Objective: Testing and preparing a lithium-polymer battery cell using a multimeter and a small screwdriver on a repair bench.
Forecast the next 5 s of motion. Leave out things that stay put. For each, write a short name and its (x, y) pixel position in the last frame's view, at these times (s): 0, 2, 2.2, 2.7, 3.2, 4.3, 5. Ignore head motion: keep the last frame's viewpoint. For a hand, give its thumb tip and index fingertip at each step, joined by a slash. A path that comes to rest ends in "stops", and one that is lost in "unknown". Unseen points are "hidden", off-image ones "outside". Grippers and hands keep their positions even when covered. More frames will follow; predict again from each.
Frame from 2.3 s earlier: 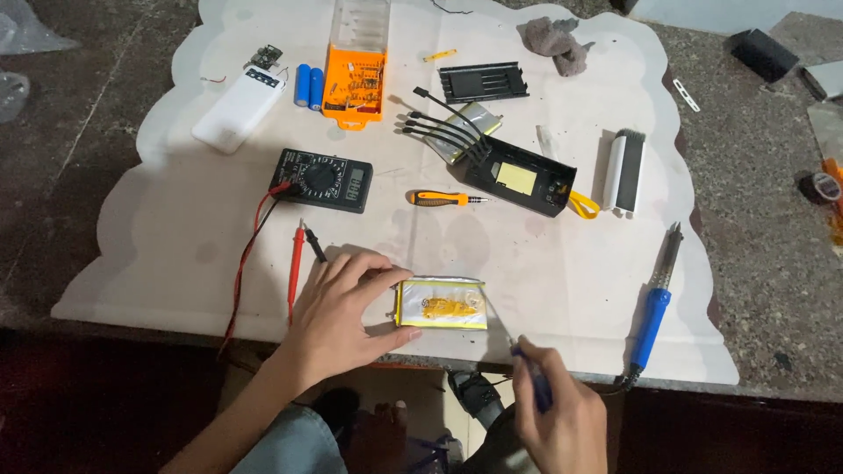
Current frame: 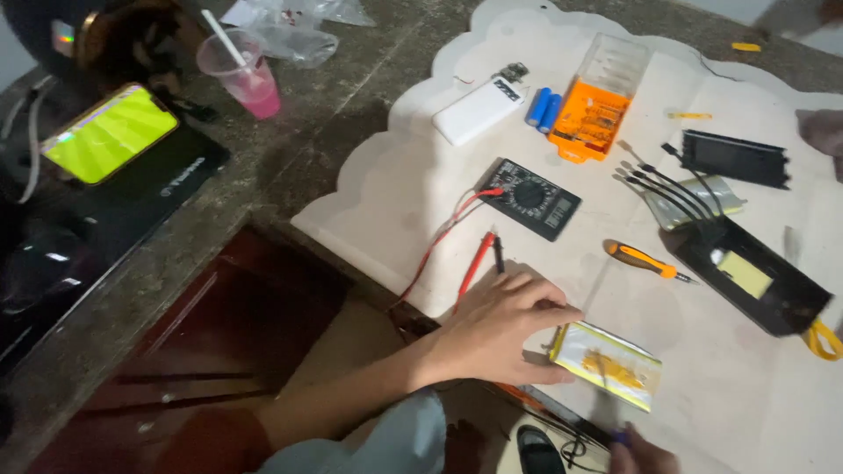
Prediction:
blue-handled screwdriver: (616, 429) (631, 434) (646, 432) (636, 430) (629, 428) (627, 424) (619, 408)
right hand: (628, 442)/(630, 428) (620, 441)/(612, 428) (639, 446)/(633, 433) (624, 439)/(625, 423) (619, 432)/(619, 418) (612, 433)/(605, 410) (612, 419)/(607, 408)

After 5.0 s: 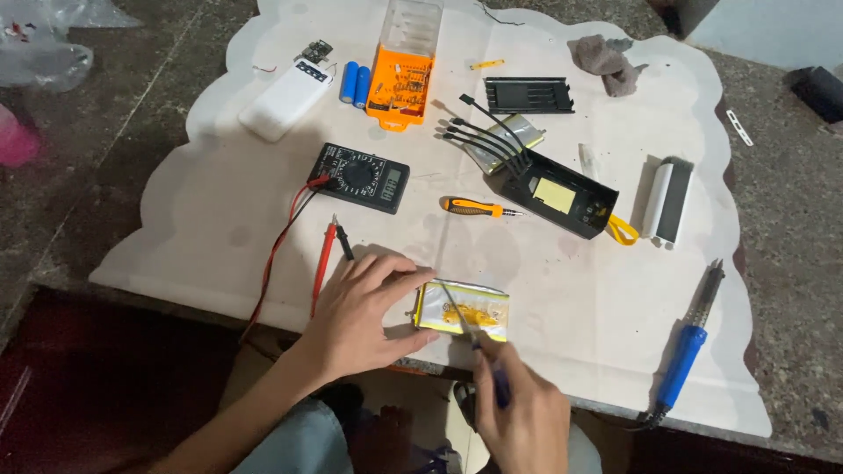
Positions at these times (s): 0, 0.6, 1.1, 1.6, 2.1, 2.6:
blue-handled screwdriver: (481, 352) (481, 371) (495, 371) (496, 376) (489, 381) (496, 381)
right hand: (476, 364)/(473, 355) (481, 377)/(475, 364) (497, 387)/(494, 368) (501, 392)/(501, 370) (498, 402)/(501, 377) (507, 400)/(508, 378)

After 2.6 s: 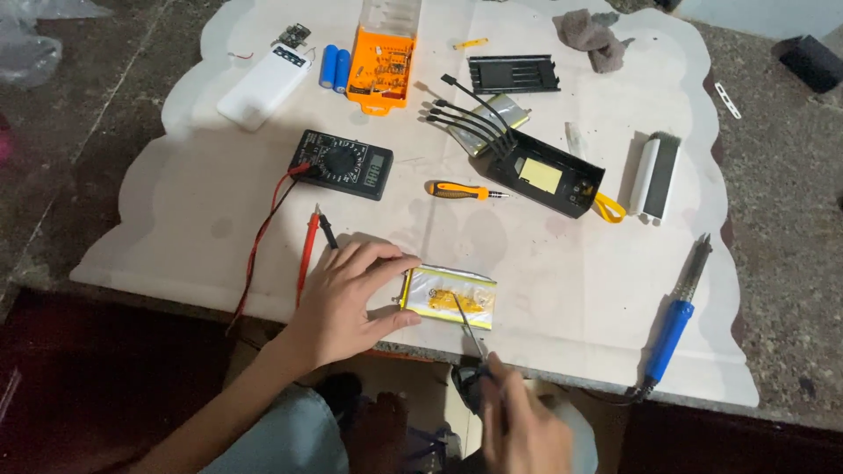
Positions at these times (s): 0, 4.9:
blue-handled screwdriver: (483, 362) (518, 321)
left hand: (418, 315)/(413, 258) (404, 330)/(404, 267)
right hand: (494, 380)/(495, 358) (521, 310)/(522, 335)

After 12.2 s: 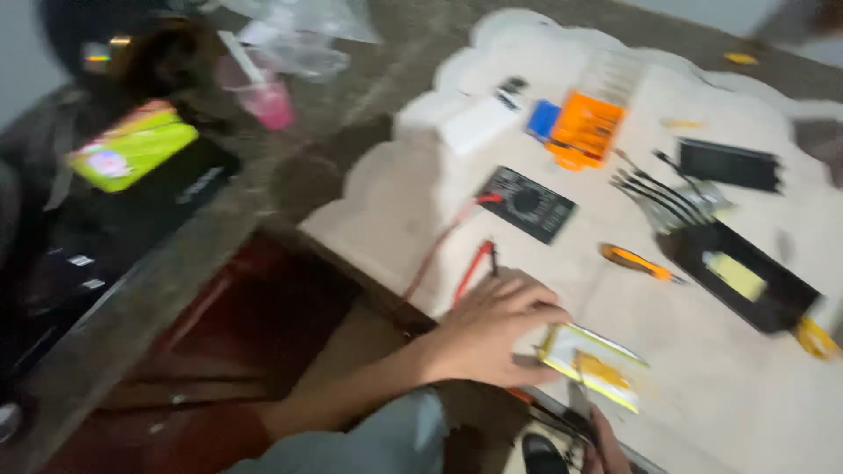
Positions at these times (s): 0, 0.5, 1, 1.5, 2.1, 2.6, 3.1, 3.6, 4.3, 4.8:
blue-handled screwdriver: (590, 413) (585, 421) (570, 414) (574, 396) (606, 412) (602, 425) (599, 424) (592, 423) (588, 411) (582, 408)
right hand: (600, 445)/(598, 410) (596, 457)/(598, 411) (580, 447)/(587, 400) (585, 432)/(585, 386) (602, 435)/(604, 398) (591, 441)/(591, 402) (595, 444)/(593, 394) (587, 448)/(587, 398) (586, 435)/(591, 388) (582, 432)/(584, 384)

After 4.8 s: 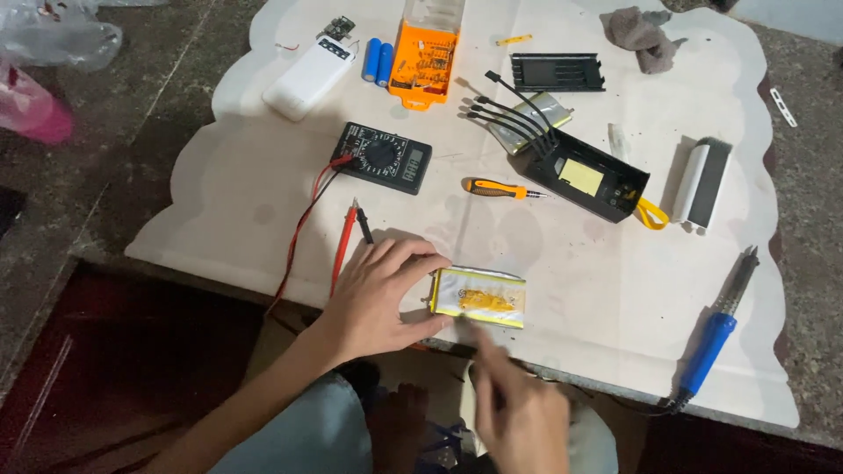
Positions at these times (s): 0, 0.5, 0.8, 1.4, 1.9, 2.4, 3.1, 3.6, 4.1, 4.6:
blue-handled screwdriver: (477, 345) (473, 341) (473, 344) (492, 328) (491, 328) (488, 335) (487, 329) (493, 330) (499, 332) (504, 336)
right hand: (482, 366)/(473, 323) (481, 359)/(472, 313) (485, 363)/(472, 319) (493, 366)/(483, 328) (492, 363)/(484, 320) (492, 363)/(482, 316) (489, 351)/(480, 307) (495, 362)/(487, 317) (499, 365)/(494, 321) (505, 368)/(495, 323)

